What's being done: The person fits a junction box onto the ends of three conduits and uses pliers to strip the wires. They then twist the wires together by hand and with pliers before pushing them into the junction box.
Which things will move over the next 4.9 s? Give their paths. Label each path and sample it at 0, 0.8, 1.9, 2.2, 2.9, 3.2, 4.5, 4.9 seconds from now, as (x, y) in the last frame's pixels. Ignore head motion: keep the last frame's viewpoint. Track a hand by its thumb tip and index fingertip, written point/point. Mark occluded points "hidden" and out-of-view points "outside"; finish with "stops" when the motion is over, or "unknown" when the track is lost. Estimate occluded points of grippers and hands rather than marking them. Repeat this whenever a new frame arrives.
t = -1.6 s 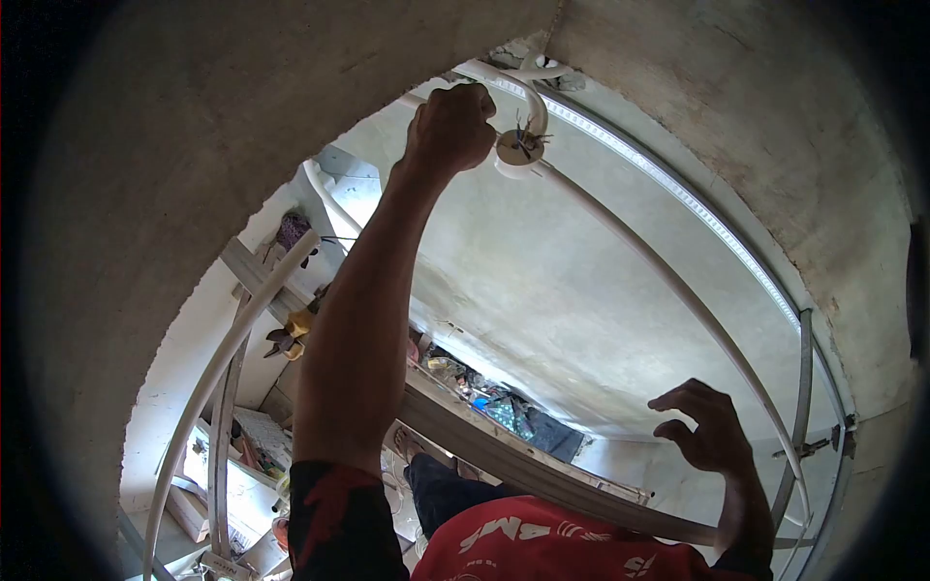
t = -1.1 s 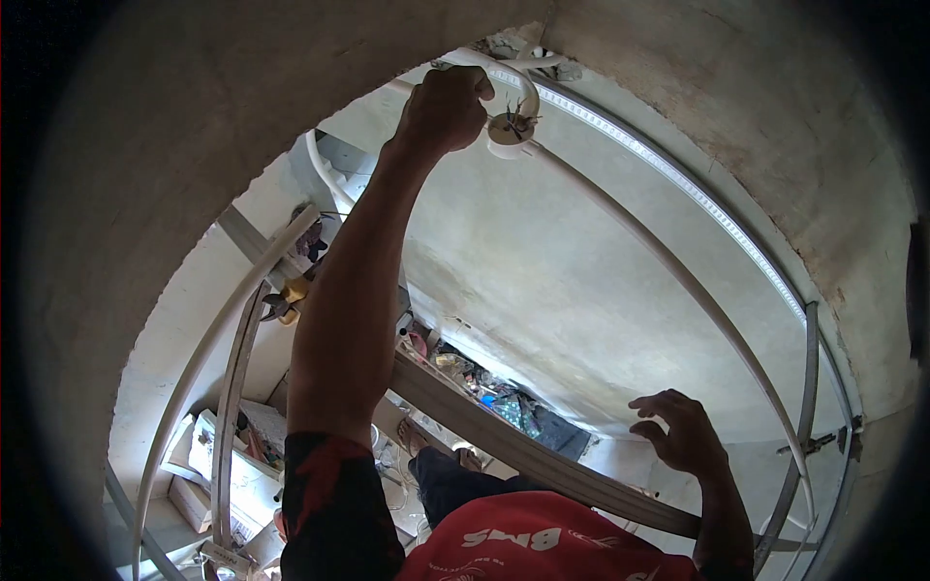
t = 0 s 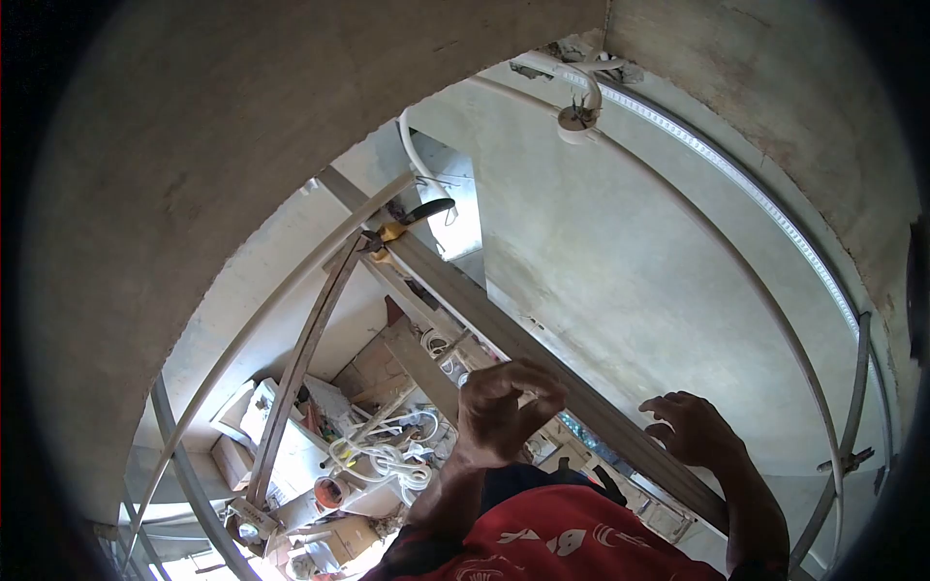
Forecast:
white conduit with protruding cable: (240, 341) (176, 439) (161, 425) (202, 367) (234, 305) (258, 285) (247, 325) (244, 333)
left hand: (549, 390)/(552, 381) (263, 346)/(243, 330) (231, 317)/(221, 317) (255, 323)/(243, 324) (241, 315)/(234, 313) (268, 277)/(263, 272) (449, 167)/(446, 180) (434, 159)/(434, 174)
right hand: (651, 430)/(646, 407) (518, 180)/(509, 164) (518, 85)/(522, 86) (517, 100)/(522, 102) (498, 118)/(494, 121) (493, 123)/(493, 119) (409, 262)/(404, 204) (392, 253)/(394, 212)

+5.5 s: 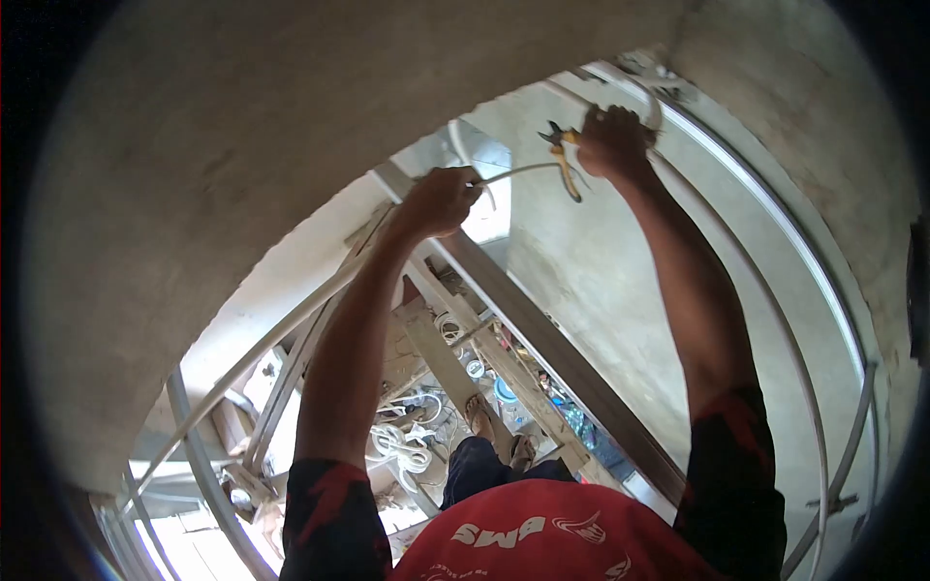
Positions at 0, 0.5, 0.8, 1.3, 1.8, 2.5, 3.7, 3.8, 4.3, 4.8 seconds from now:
yellow-handled cutting pliers: (564, 150) (560, 143) (598, 140) (592, 125) (606, 149) (590, 121) (721, 374) (733, 403) (736, 450) (741, 436)
white conduit with protruding cable: (280, 330) (315, 308) (332, 313) (257, 352) (253, 342) (251, 334) (333, 296) (326, 300) (345, 265) (356, 269)
left hand: (481, 185)/(476, 186) (494, 180)/(482, 186) (508, 194)/(509, 186) (518, 196)/(516, 183) (530, 176)/(526, 171) (536, 162)/(527, 158) (526, 160)/(517, 161) (528, 158)/(518, 160) (534, 129)/(528, 125) (557, 135)/(545, 132)
right hand: (585, 138)/(596, 105) (586, 137)/(592, 129) (589, 137)/(582, 123) (605, 115)/(607, 108) (601, 120)/(600, 119) (595, 128)/(592, 117) (717, 362)/(711, 351) (732, 387)/(728, 376) (745, 430)/(735, 425) (758, 436)/(755, 422)

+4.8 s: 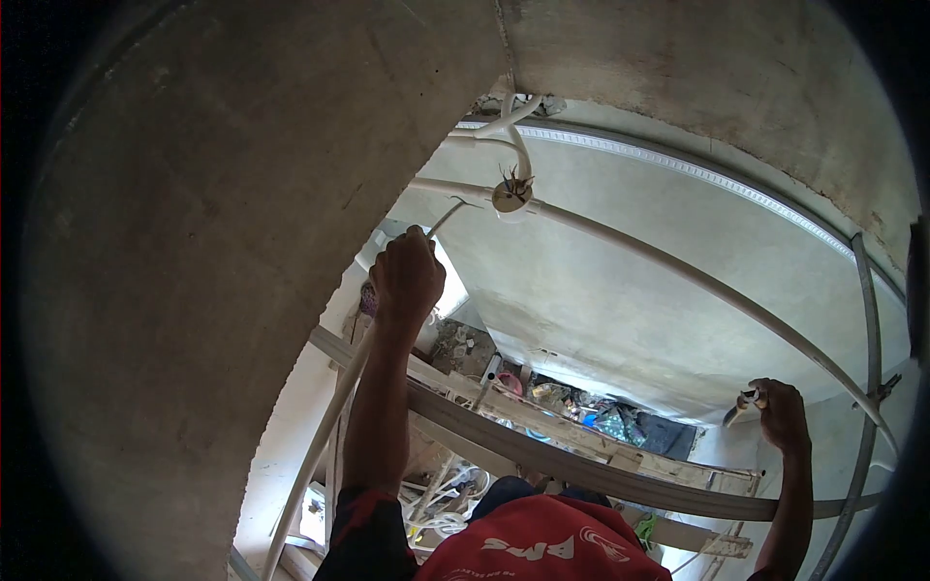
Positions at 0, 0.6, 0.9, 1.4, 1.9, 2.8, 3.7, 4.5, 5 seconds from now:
yellow-handled cutting pliers: (747, 402) (755, 397) (756, 395) (758, 392) stops
white conduit with protruding cable: (320, 439) (321, 462) (314, 464) stops
left hand: (430, 241)/(419, 243) (464, 202)/(459, 211) (448, 196)/(459, 209) (451, 190)/(458, 207) (459, 181)/(465, 207) (467, 187)/(466, 187) (459, 192)/(464, 188) (466, 188)/(462, 192) (459, 187)/(458, 190)

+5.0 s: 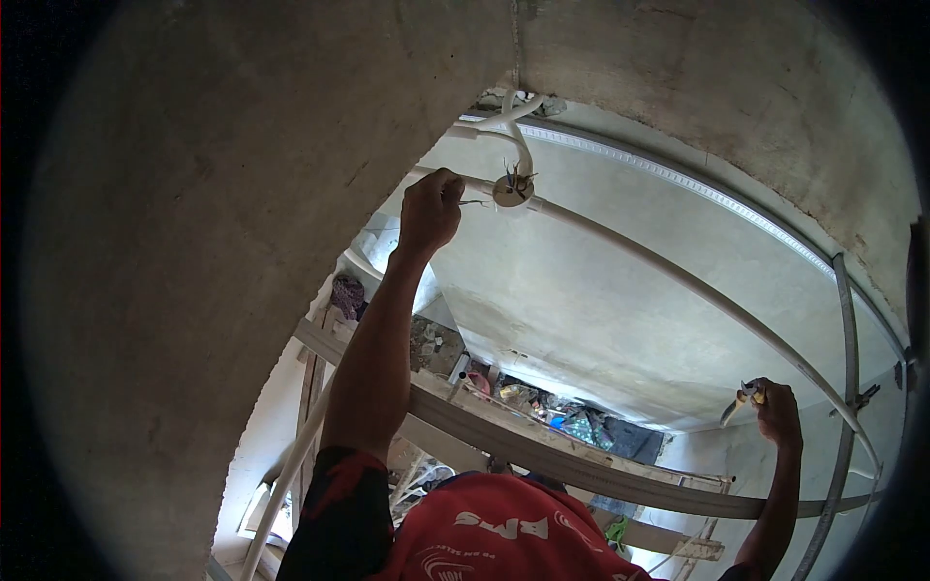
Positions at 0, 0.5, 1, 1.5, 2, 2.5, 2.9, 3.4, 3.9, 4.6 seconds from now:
left hand: (459, 178)/(457, 182) (462, 183)/(457, 183) (469, 184)/(465, 181) (468, 187)/(469, 177) (464, 187)/(464, 178) (467, 187)/(467, 178) (466, 183)/(466, 176) (456, 175)/(463, 171) (458, 180)/(463, 173) (470, 188)/(476, 170)

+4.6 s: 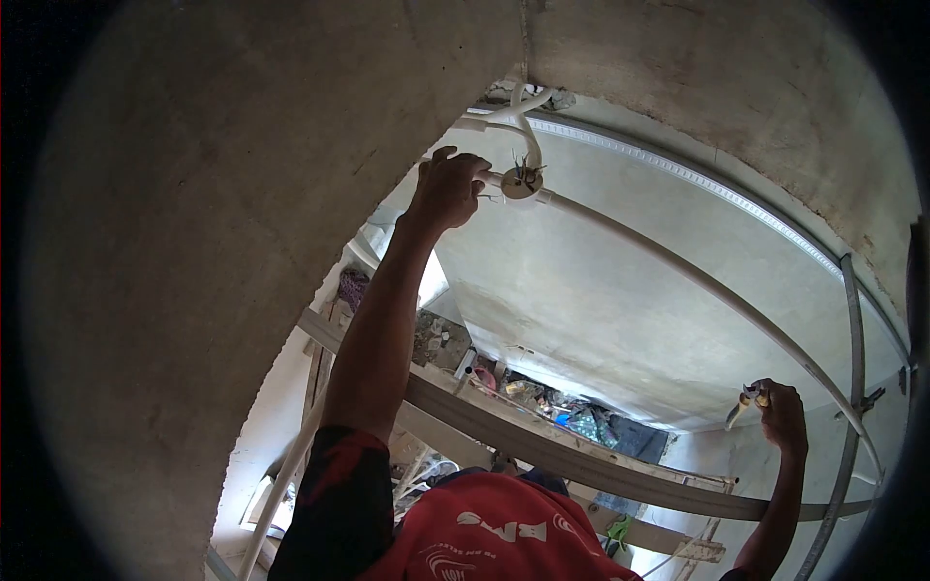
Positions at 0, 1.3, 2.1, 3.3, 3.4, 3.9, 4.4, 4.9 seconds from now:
left hand: (479, 180)/(485, 162) (478, 180)/(490, 172) (477, 169)/(484, 164) (451, 172)/(466, 163) (453, 169)/(465, 163) (449, 172)/(462, 163) stops

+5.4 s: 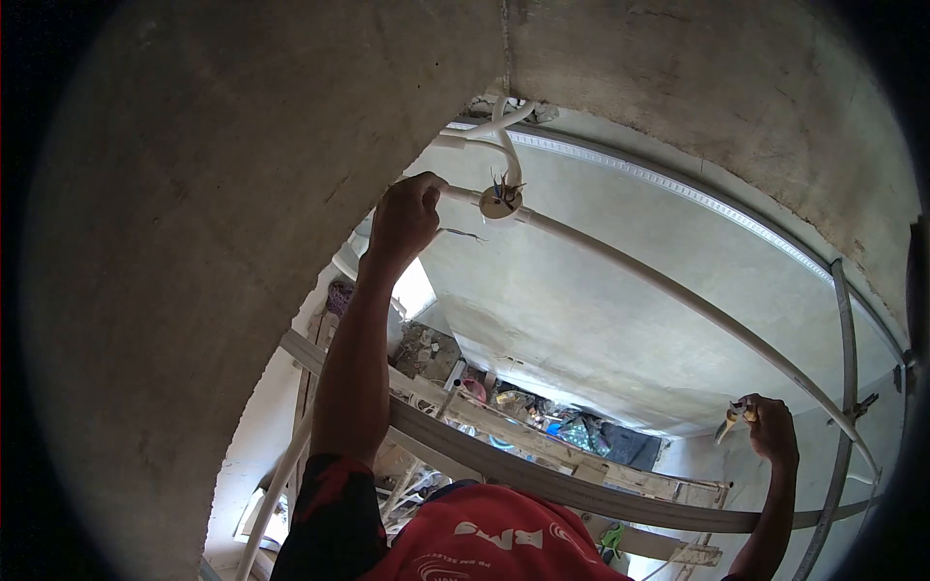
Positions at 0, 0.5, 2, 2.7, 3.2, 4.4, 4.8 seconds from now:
left hand: (435, 186)/(439, 181) (435, 187)/(438, 183) (435, 193)/(442, 187) (445, 195)/(443, 191) (445, 194)/(444, 189) (453, 196)/(454, 191) (458, 195)/(459, 189)

